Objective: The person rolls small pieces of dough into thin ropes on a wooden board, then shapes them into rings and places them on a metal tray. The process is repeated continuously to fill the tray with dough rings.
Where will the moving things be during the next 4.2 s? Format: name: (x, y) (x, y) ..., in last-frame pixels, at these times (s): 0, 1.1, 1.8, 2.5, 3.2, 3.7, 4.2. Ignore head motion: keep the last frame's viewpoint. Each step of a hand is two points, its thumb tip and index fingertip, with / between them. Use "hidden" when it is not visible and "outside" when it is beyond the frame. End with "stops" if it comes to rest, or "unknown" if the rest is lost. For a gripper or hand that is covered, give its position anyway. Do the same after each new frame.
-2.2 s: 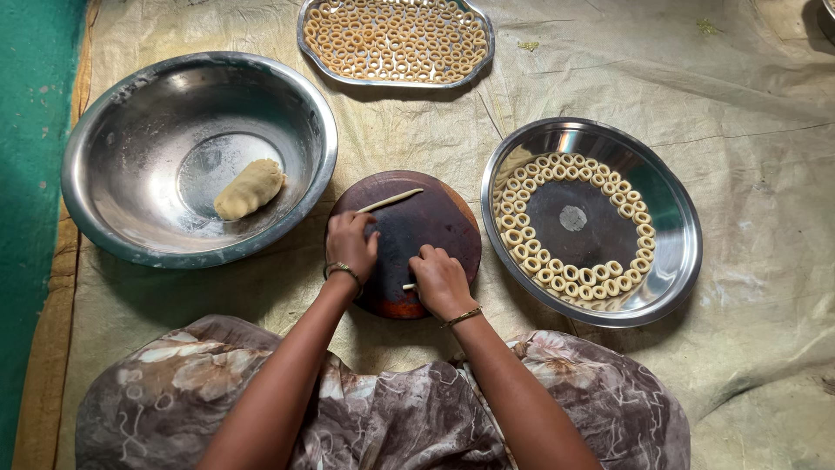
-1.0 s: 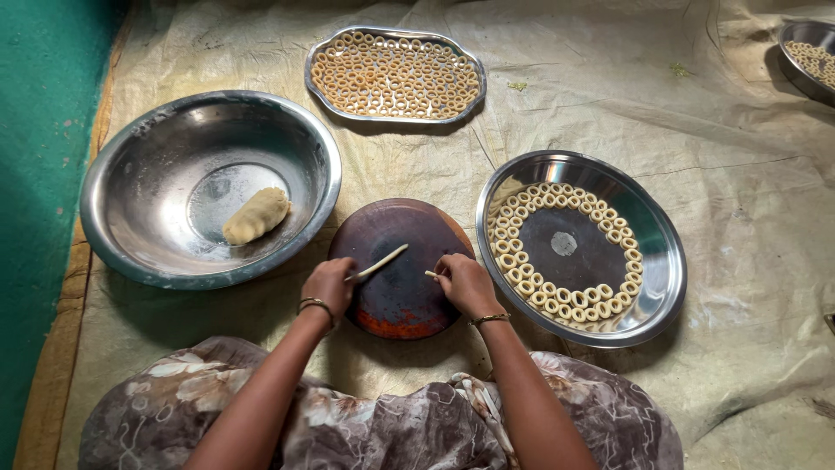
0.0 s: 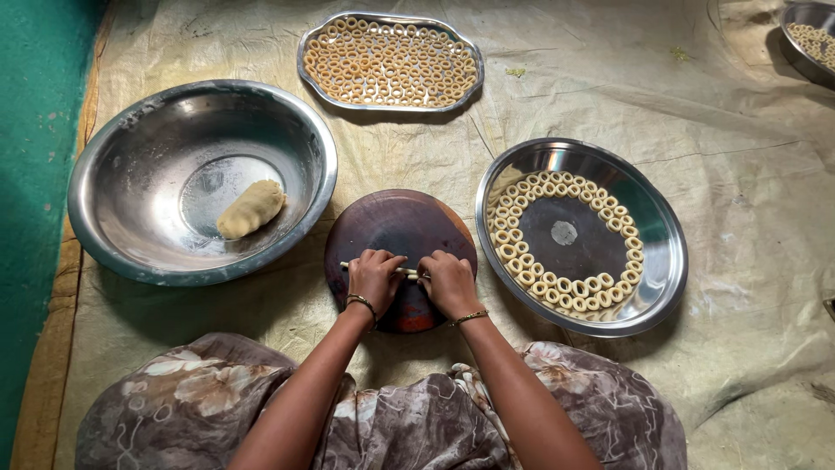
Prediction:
long dough rope: (377, 269) (390, 279) stops
left hand: (399, 275)/(404, 260) (419, 300)/(416, 270) (445, 329)/(420, 279) (442, 327)/(427, 273) (446, 335)/(431, 280) (449, 342)/(434, 290) (421, 317)/(403, 268)
right hand: (421, 282)/(423, 274) (445, 253)/(451, 243) (446, 246)/(453, 235) (450, 236)/(460, 226) (449, 237)/(464, 219) (446, 240)/(462, 221) (445, 242)/(457, 224)

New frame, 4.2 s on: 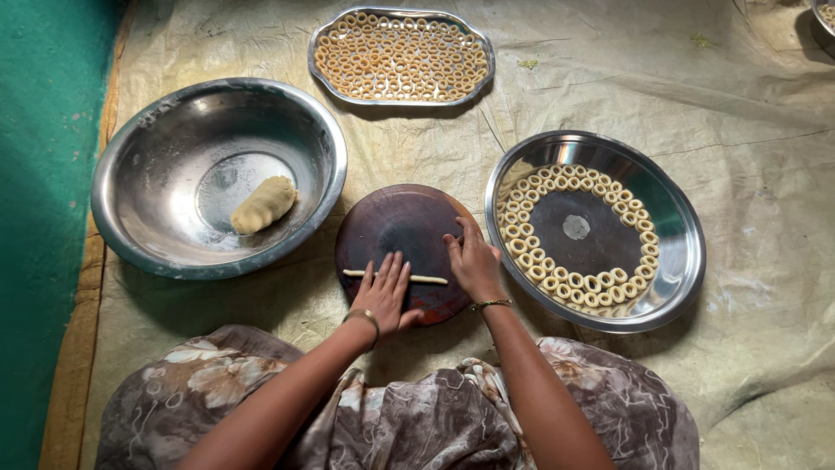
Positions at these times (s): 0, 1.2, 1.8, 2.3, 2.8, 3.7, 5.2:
left hand: (423, 312)/(405, 262) (463, 318)/(452, 267) (446, 229)/(422, 192) (441, 321)/(424, 269) (420, 247)/(403, 209) (398, 249)/(383, 211) (442, 312)/(424, 255)
right hand: (446, 236)/(459, 219) (461, 231)/(469, 220) (461, 230)/(468, 220) (459, 230)/(466, 220) (459, 230)/(465, 223) (452, 233)/(455, 228) (447, 239)/(447, 235)

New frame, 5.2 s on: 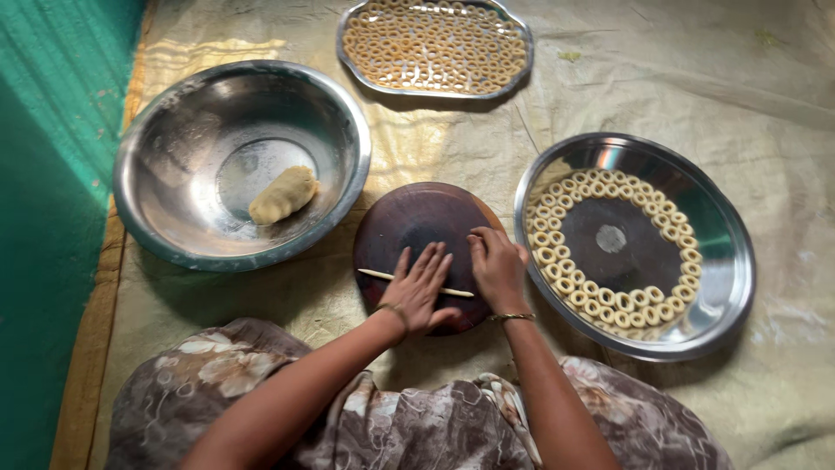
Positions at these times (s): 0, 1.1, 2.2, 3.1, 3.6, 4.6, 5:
long dough rope: (415, 282) (422, 297) (429, 293) (434, 271) (427, 297) (432, 298) (437, 265)
left hand: (463, 312)/(448, 251) (471, 341)/(455, 282) (489, 338)/(473, 279) (477, 286)/(462, 236) (452, 326)/(441, 274) (453, 338)/(438, 280) (430, 237)/(409, 194)
right hand: (474, 236)/(474, 232) (484, 234)/(483, 233) (523, 218)/(516, 220) (510, 220)/(508, 222) (495, 230)/(496, 229) stops

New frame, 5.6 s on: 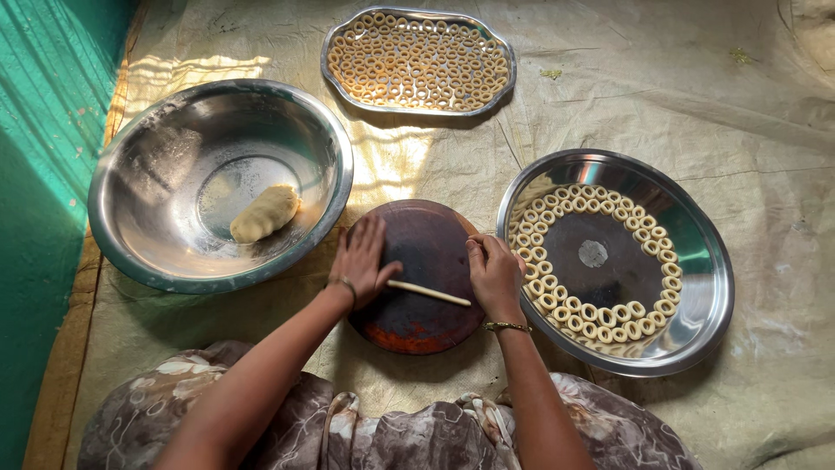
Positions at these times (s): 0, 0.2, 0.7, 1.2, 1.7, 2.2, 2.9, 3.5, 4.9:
long dough rope: (411, 287) (413, 278) (410, 310) (409, 275) (405, 300) (393, 305) (395, 298) (394, 282) (385, 314)
left hand: (401, 263)/(381, 221) (431, 241)/(409, 200) (442, 345)/(426, 289) (447, 259)/(422, 214) (434, 369)/(427, 311) (403, 308)/(409, 297) (411, 299)/(406, 299) (397, 285)/(399, 283) (398, 291)/(404, 301)
right hand: (472, 242)/(471, 243) (473, 241)/(471, 242) (471, 242)/(470, 244) (472, 241)/(470, 242) (463, 255)/(467, 250) (449, 324)/(454, 299) (446, 289)/(446, 283) (435, 288)/(434, 280) (403, 298)/(420, 290)

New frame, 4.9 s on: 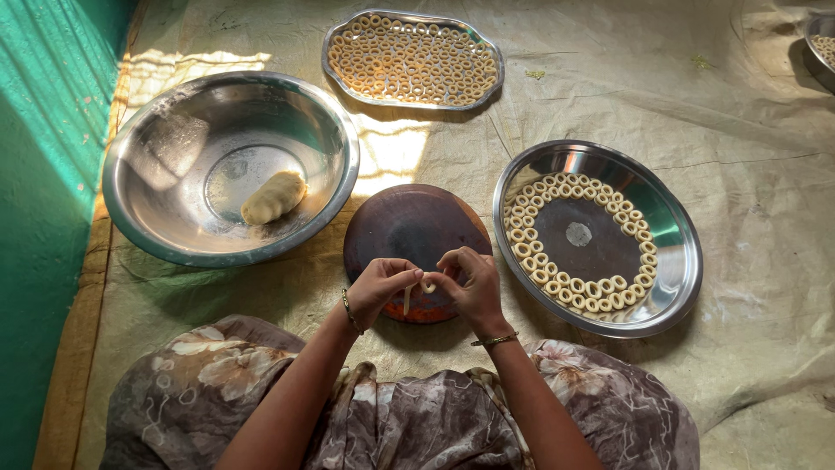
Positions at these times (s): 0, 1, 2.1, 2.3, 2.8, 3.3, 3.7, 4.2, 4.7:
long dough rope: (408, 292) (396, 290) (381, 277) stops
dough ring: (428, 285) (423, 279) (440, 265) (437, 268) (433, 274) (429, 275) (428, 277) (429, 275) (412, 265)
left hand: (420, 271)/(424, 282) (418, 277)/(416, 283) (437, 268)/(438, 250) (438, 276)/(437, 259) (429, 273)/(427, 268) (427, 275)/(421, 275) (426, 276)/(429, 271) (428, 279)/(428, 280) (402, 257)/(410, 264)
right hand: (426, 277)/(440, 270) (419, 289)/(417, 271) (444, 269)/(441, 259) (440, 275)/(444, 251) (436, 279)/(436, 256) (437, 276)/(437, 261) (435, 278)/(435, 264) (441, 270)/(441, 254) (443, 267)/(442, 256)

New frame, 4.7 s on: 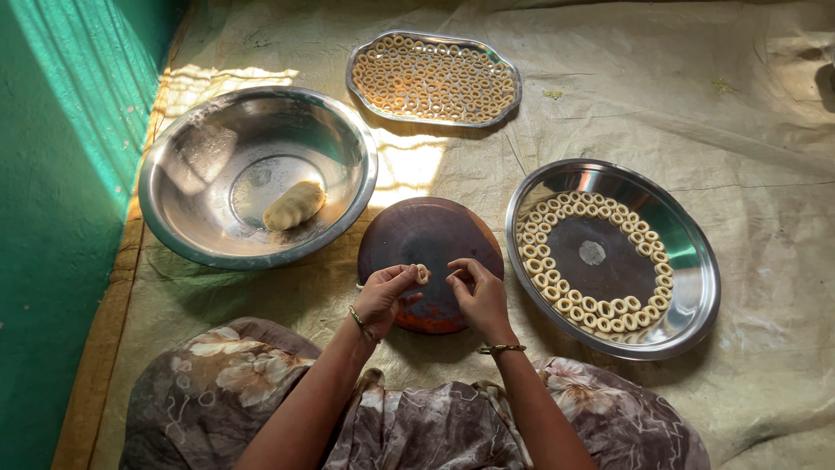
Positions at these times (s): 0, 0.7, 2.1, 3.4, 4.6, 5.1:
dough ring: (420, 274) (425, 276) (428, 277) (432, 277) (481, 259) (651, 252)
left hand: (410, 266)/(418, 273) (416, 267)/(424, 275) (423, 273)/(429, 280) (425, 277)/(432, 280) (427, 291)/(427, 281) (421, 297)/(421, 279)
right hand: (450, 277)/(450, 267) (445, 276)/(444, 269) (439, 280)/(436, 271) (441, 277)/(438, 271) (488, 258)/(483, 256) (653, 250)/(660, 248)

